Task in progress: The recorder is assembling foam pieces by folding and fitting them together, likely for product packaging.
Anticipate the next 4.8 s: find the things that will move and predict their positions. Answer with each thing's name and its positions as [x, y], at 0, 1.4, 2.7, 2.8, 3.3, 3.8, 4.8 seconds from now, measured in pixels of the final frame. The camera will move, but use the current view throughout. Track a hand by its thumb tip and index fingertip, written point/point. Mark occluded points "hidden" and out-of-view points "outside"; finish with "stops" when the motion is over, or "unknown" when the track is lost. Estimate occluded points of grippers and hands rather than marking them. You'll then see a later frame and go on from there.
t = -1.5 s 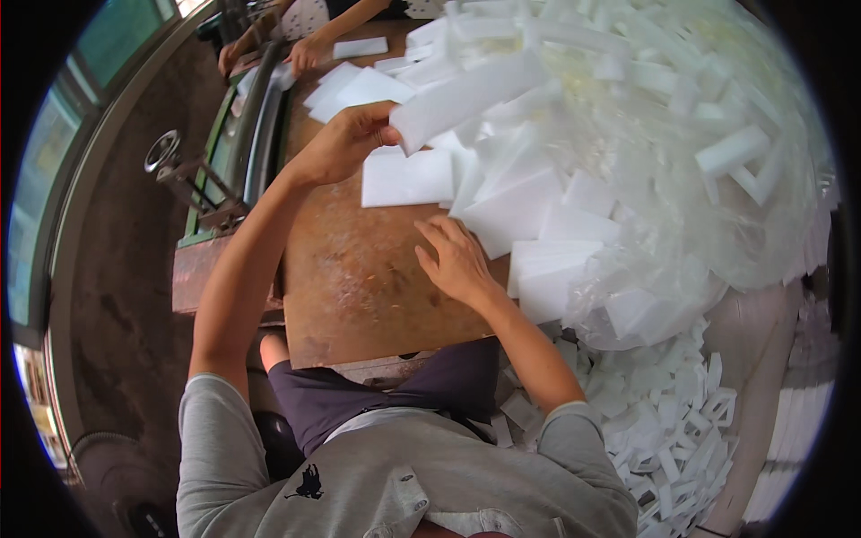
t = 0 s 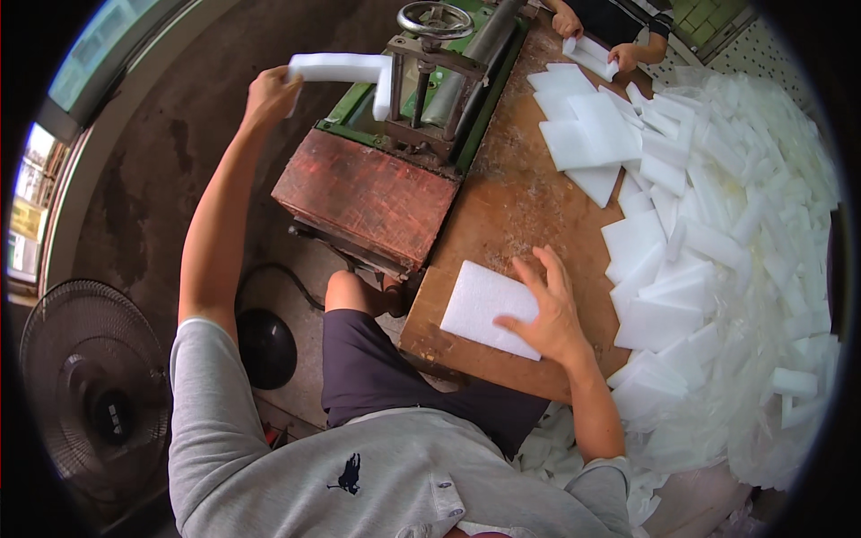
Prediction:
white U-shaped foam piece: [343, 66] [529, 279] [532, 283] [514, 275] [526, 277] hidden hidden
white rectangular foam sheet: [492, 309] [504, 328] [518, 335] [493, 316] [515, 321] hidden hidden
white U-shaped foam piece: hidden hidden hidden hidden hidden [720, 259] [545, 321]
left hand: [300, 74]/[292, 76] [486, 256]/[474, 233] [515, 319]/[527, 290] [544, 367]/[567, 339] [514, 330]/[538, 276] [617, 246]/[605, 202] [466, 295]/[450, 278]
right hand: [495, 317]/[512, 261] [559, 309]/[569, 311] [550, 305]/[560, 312] [551, 310]/[564, 309] [550, 302]/[560, 309] [707, 469]/[725, 422] [699, 279]/[714, 274]

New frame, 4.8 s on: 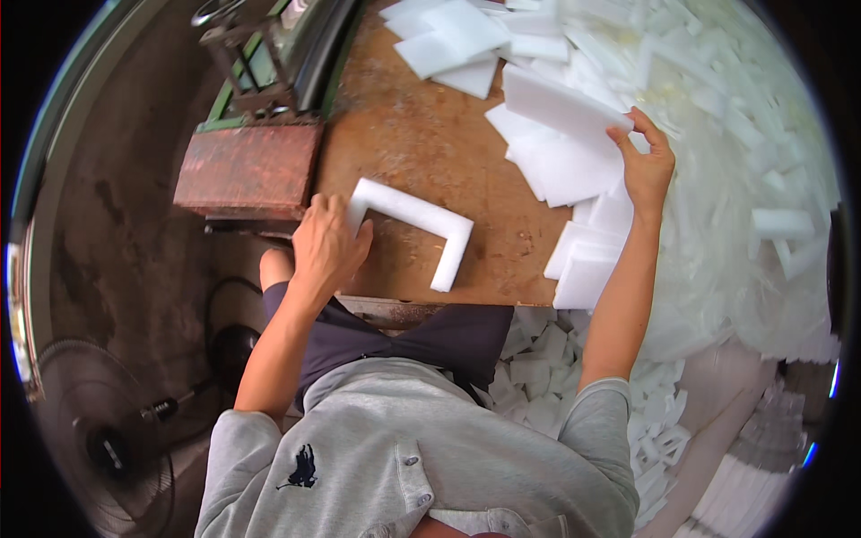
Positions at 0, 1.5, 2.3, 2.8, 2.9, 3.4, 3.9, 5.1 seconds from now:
white U-shaped foam piece: [414, 211] [303, 53] [359, 193] [363, 203] [362, 203] [361, 197] [369, 202] hidden
white rectangular foam sheet: [565, 108] [399, 241] [395, 234] [400, 235] [400, 234] [398, 235] [426, 238] hidden
left hand: [356, 224]/[336, 214] [264, 66]/[260, 76] [337, 191]/[327, 178] [340, 194]/[330, 182] [339, 194]/[330, 183] [339, 194]/[328, 193] [417, 237]/[424, 186] [556, 228]/[554, 196]
right hand: [611, 126]/[628, 117] [343, 69]/[366, 74] [440, 217]/[452, 208] [437, 220]/[449, 214] [435, 220]/[447, 215] [440, 224]/[452, 220] [447, 230]/[452, 212] [557, 274]/[595, 249]

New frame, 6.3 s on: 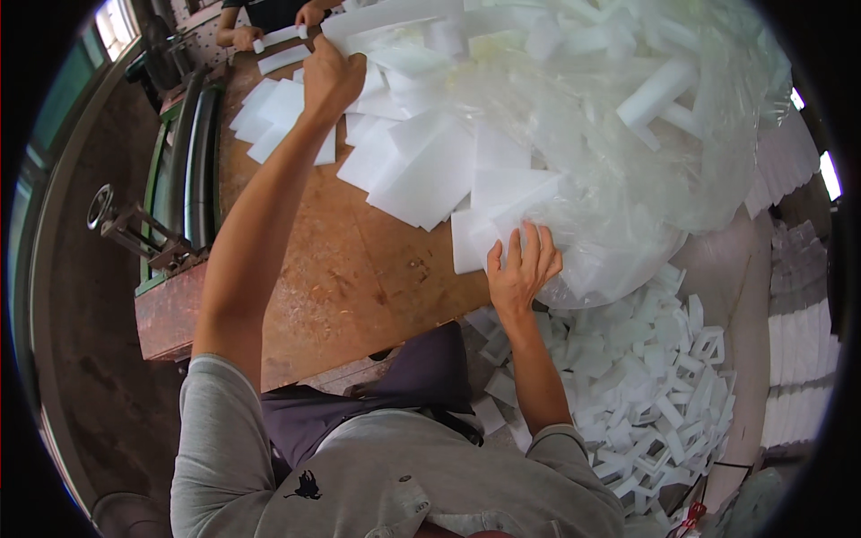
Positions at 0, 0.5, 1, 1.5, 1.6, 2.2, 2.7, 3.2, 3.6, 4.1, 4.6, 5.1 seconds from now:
white U-shaped foam piece: [390, 19] [288, 72] [174, 260] [212, 305] [213, 305] [232, 321] [187, 319] [119, 295] [140, 228] [171, 218] [232, 181] [273, 259]
white rectangular foam sheet: [525, 208] [530, 191] [298, 275] [292, 280] [292, 280] [292, 280] [287, 293] [289, 307] stops
white rectangular foam sheet: hidden [477, 274] [477, 274] [488, 273] [495, 267] [470, 237] stops
left hand: [357, 51]/[333, 48] [274, 134]/[281, 145] [181, 318]/[187, 312] [209, 348]/[214, 339] [210, 347]/[214, 338] [217, 358]/[216, 352] [183, 367]/[174, 363] [112, 333]/[103, 329] [128, 249]/[121, 242] [154, 239]/[151, 234] [132, 229]/[136, 228] [234, 284]/[220, 274]
right hand: [499, 242]/[517, 228] [545, 242]/[560, 228] [331, 245]/[340, 231] [462, 320]/[490, 280] [467, 312]/[496, 277] [444, 269]/[459, 248] [306, 311]/[272, 263] [294, 316]/[287, 266] [249, 219]/[256, 201] [204, 194]/[231, 196] [253, 169]/[270, 158] [322, 255]/[340, 253]

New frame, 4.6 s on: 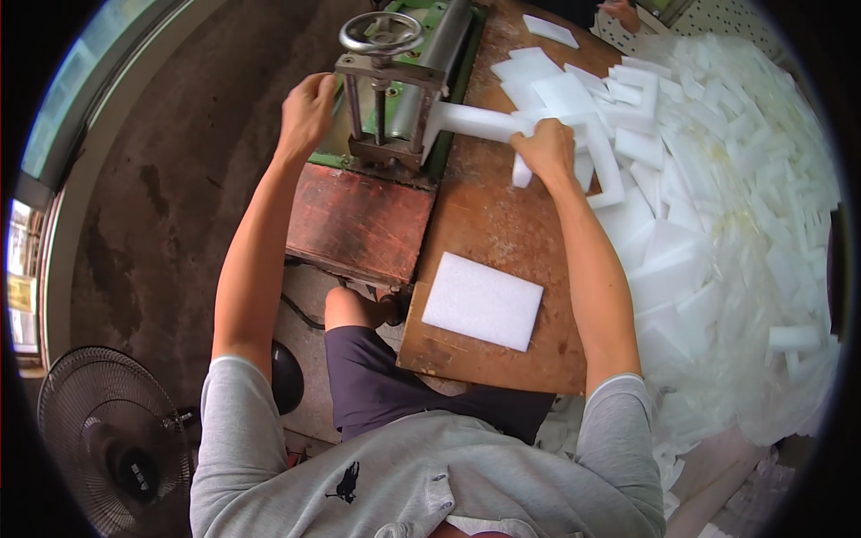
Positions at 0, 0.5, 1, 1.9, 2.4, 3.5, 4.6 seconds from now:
white U-shaped foam piece: [482, 122] [521, 255] [503, 262] [502, 264] [528, 294] [779, 462] hidden
white rectangular foam sheet: [483, 301] [483, 301] [482, 302] [485, 302] [529, 330] [767, 474] hidden
white U-shaped foam piece: [604, 159] [604, 159] [604, 159] [604, 159] [604, 159] [604, 159] [471, 258]
left hand: [334, 78]/[332, 79] [475, 254]/[452, 224] [451, 263]/[438, 242] [451, 264]/[438, 253] [563, 381]/[579, 344] [558, 199]/[553, 165] [405, 269]/[394, 246]
right hand: [516, 134]/[533, 135] [556, 281]/[568, 289] [540, 285]/[557, 297] [534, 289]/[550, 300] [572, 312]/[580, 305] [715, 447]/[733, 409] [653, 324]/[659, 305]

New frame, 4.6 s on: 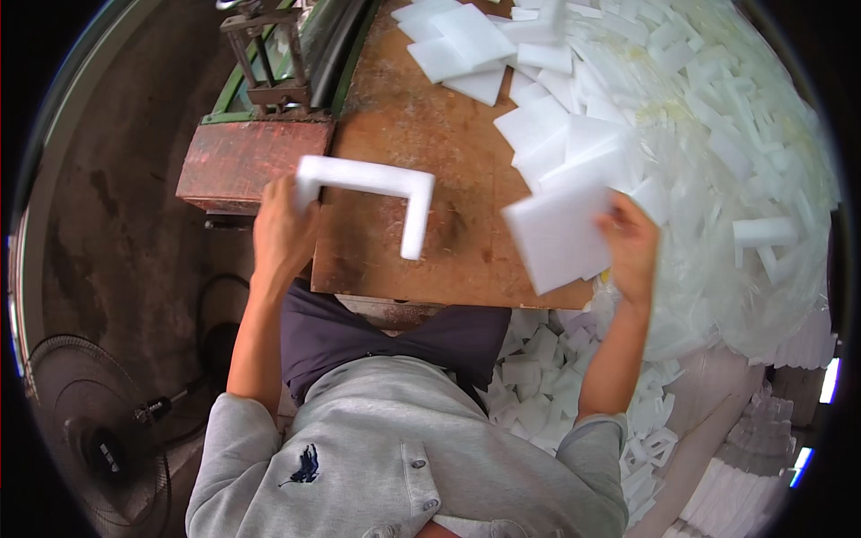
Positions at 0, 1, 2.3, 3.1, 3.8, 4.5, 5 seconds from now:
white U-shaped foam piece: [366, 175] [233, 62] [426, 151] [426, 159] [438, 162] [440, 166] hidden
white rectangular foam sheet: [561, 235] [404, 195] [415, 200] [415, 204] [447, 210] [434, 208] hidden
white rectangular foam sheet: [472, 35] [472, 35] [472, 35] [472, 35] [472, 35] [472, 35] [469, 52]
left hand: [309, 199]/[296, 180] [205, 81]/[203, 82] [374, 153]/[357, 137] [374, 161]/[360, 153] [415, 208]/[418, 174] [435, 202]/[438, 153] [452, 68]/[438, 48]
right hand: [582, 213]/[586, 193] [401, 182]/[396, 141] [472, 173]/[486, 182] [466, 177]/[482, 184] [475, 184]/[492, 189] [466, 186]/[478, 192] [762, 369]/[769, 333]

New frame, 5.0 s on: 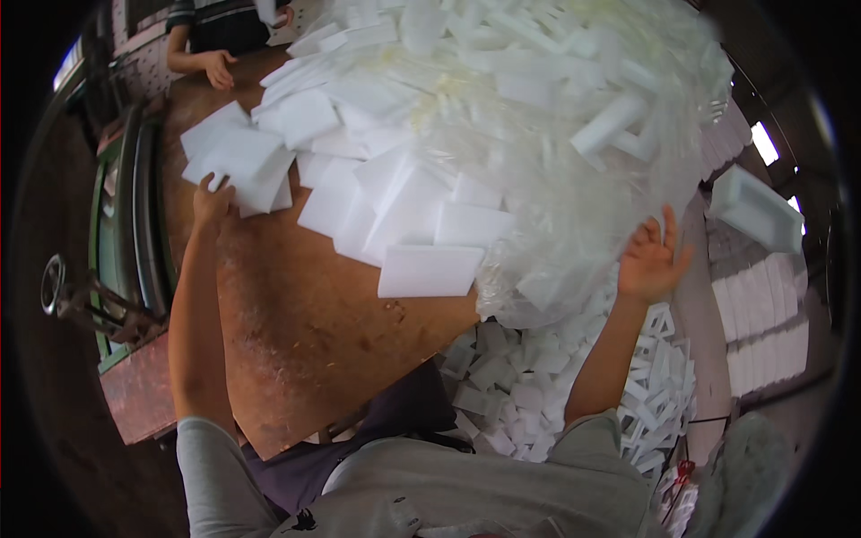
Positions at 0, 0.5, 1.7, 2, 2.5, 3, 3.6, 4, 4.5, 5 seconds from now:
white rectangular foam sheet: [239, 159] [264, 314] [278, 371] [270, 372] [276, 378] stops
white U-shaped foam piece: hidden [483, 75] [422, 291] [368, 375] [311, 362] [280, 356] [170, 400] [61, 389] [74, 305] [133, 262]
white U-shaped foam piece: hidden hidden [525, 208] [525, 208] [525, 208] [473, 131] [348, 174] [254, 194] [266, 184] [266, 184]
left hand: [233, 188]/[214, 175] [221, 330]/[220, 313] [279, 413]/[248, 362] [271, 408]/[236, 365] [260, 384]/[232, 355] [263, 408]/[236, 388] [172, 462]/[150, 446] [71, 440]/[62, 436] [66, 335]/[61, 326] [106, 295]/[108, 298]
right hand: [678, 242]/[664, 204] [484, 82]/[489, 78] [501, 251]/[460, 235] [446, 347]/[422, 349] [421, 382]/[393, 371] [484, 157]/[493, 135] [364, 229]/[359, 190] [251, 204]/[228, 159] [212, 253]/[208, 231] [155, 253]/[175, 237]

